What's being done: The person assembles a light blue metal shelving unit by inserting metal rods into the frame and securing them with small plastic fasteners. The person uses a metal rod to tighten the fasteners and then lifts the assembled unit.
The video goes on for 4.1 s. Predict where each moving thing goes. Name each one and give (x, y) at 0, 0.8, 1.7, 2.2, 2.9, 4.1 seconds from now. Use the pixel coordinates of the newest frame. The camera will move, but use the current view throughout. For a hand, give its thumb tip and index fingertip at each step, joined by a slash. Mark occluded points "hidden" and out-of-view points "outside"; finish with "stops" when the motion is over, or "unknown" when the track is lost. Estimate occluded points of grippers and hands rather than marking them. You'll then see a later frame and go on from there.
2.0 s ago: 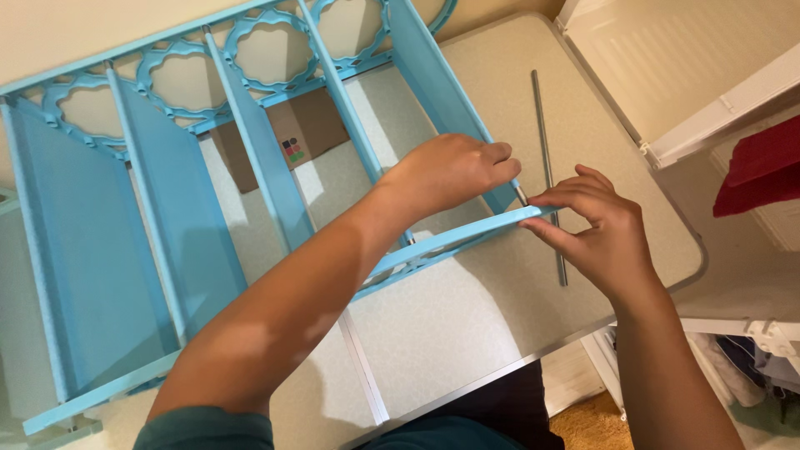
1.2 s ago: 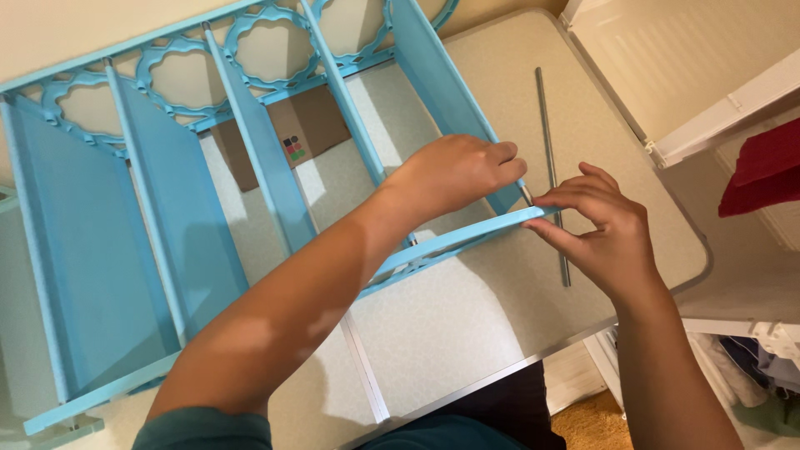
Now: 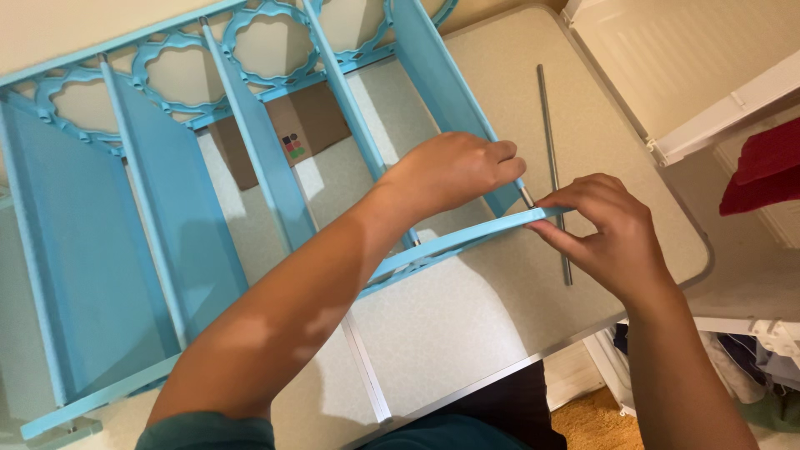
left hand: (488, 172)/(504, 166) (493, 184)/(514, 175) (470, 254)/(472, 221) (433, 251)/(472, 211) (437, 248)/(471, 213) (439, 249)/(471, 211)
right hand: (532, 222)/(542, 205) (526, 222)/(532, 185) (511, 156)/(511, 135) (508, 145)/(505, 125) (504, 148)/(507, 120) (493, 136)/(498, 121)

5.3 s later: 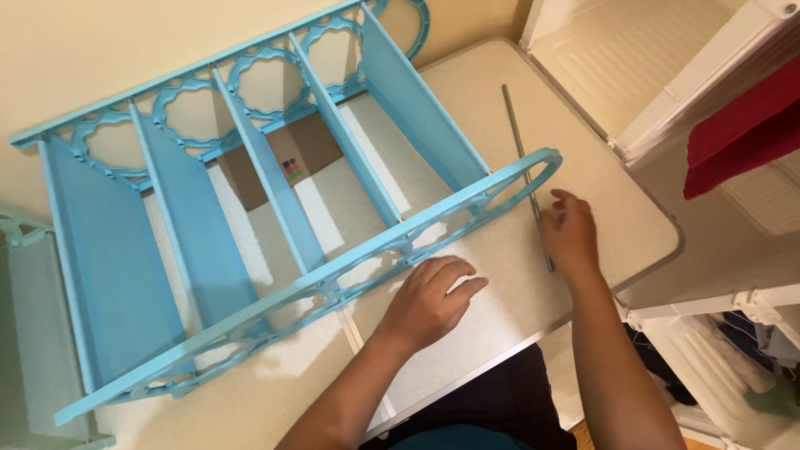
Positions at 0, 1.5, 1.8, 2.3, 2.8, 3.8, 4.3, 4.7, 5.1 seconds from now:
long metal rod: (528, 177) (537, 265) (543, 276) (603, 293) (611, 310) (603, 307) (600, 308) (597, 308) (593, 306)
left hand: (467, 291)/(481, 282) (446, 246)/(456, 236) (449, 256)/(459, 252) (463, 249)/(460, 228) (457, 207)/(439, 187) (473, 179)/(456, 181) (455, 197)/(440, 187) stops
right hand: (544, 215)/(555, 191) (596, 280)/(591, 269) (549, 286)/(545, 257) (544, 273)/(535, 254) (539, 267)/(533, 252) (540, 271)/(534, 256) (537, 274)/(530, 259) (533, 273)/(526, 257) (529, 269)/(523, 254)

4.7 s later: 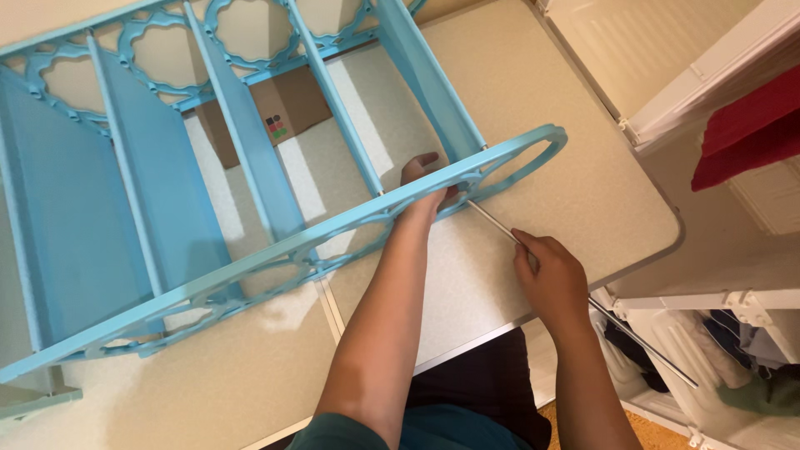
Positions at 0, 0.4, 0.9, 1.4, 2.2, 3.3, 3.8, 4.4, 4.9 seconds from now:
long metal rod: (579, 290) (576, 287) (573, 289) (570, 293) (569, 297) (559, 301) (559, 297) (555, 294) (550, 292)
left hand: (446, 168)/(435, 155) (449, 170)/(435, 157) (447, 167)/(435, 153) (452, 168)/(436, 156) (452, 162)/(440, 155) (456, 170)/(439, 156) (458, 170)/(434, 157) (457, 168)/(462, 179) (459, 163)/(465, 167)

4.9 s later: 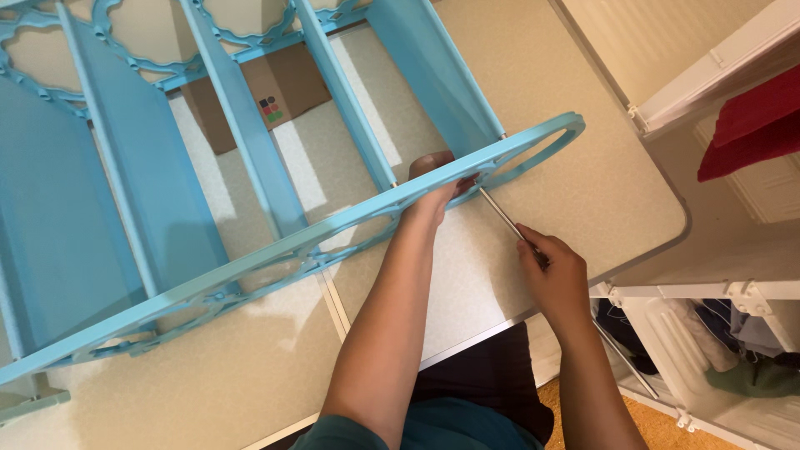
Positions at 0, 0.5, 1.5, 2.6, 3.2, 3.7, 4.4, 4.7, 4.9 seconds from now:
left hand: (469, 154)/(475, 158) (468, 158)/(472, 164) (459, 154)/(455, 154) (465, 158)/(468, 170) (465, 158)/(470, 170) (471, 159)/(474, 173) (471, 158)/(476, 170) (471, 159)/(477, 166) (468, 165)/(470, 175)

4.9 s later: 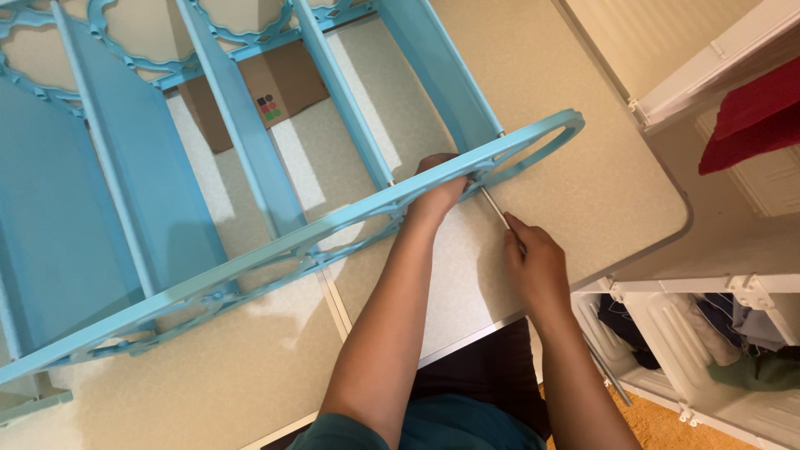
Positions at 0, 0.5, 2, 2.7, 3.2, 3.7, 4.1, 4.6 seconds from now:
long metal rod: (549, 288) (500, 259) (504, 230) (485, 207) (491, 223) (495, 215) (488, 203) (481, 190)
left hand: (466, 163)/(469, 173) (464, 157)/(466, 160) (460, 161)/(451, 147) (470, 161)/(473, 174) (459, 161)/(469, 160) (478, 168)/(448, 151) (468, 171)/(437, 132) (471, 178)/(443, 140)
right hand: (508, 235)/(505, 215) (489, 251)/(493, 217) (547, 300)/(552, 265) (499, 217)/(501, 201) (509, 272)/(511, 246) (513, 249)/(513, 230) (498, 224)/(497, 207) (484, 199)/(491, 176)

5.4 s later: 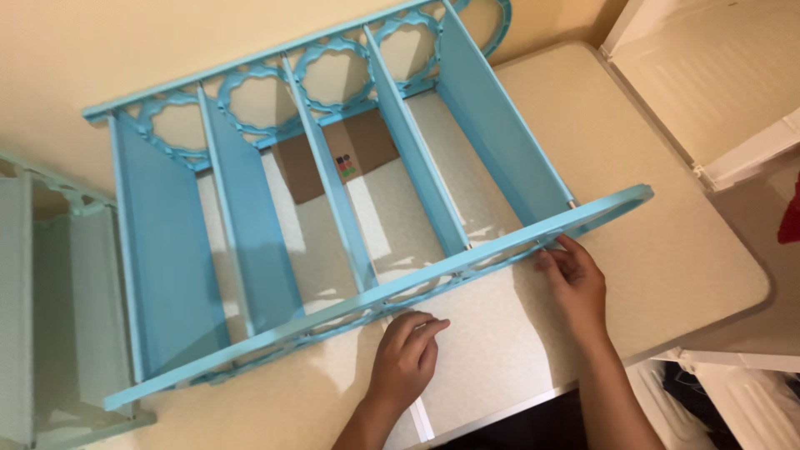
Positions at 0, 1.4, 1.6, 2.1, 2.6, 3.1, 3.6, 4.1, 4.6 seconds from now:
left hand: (432, 337)/(443, 322) (527, 210)/(507, 179) (508, 195)/(491, 171) (497, 192)/(494, 170) (497, 191)/(493, 169) (497, 196)/(491, 170) (497, 195)/(493, 168) (495, 192)/(492, 169) (518, 236)/(510, 203)

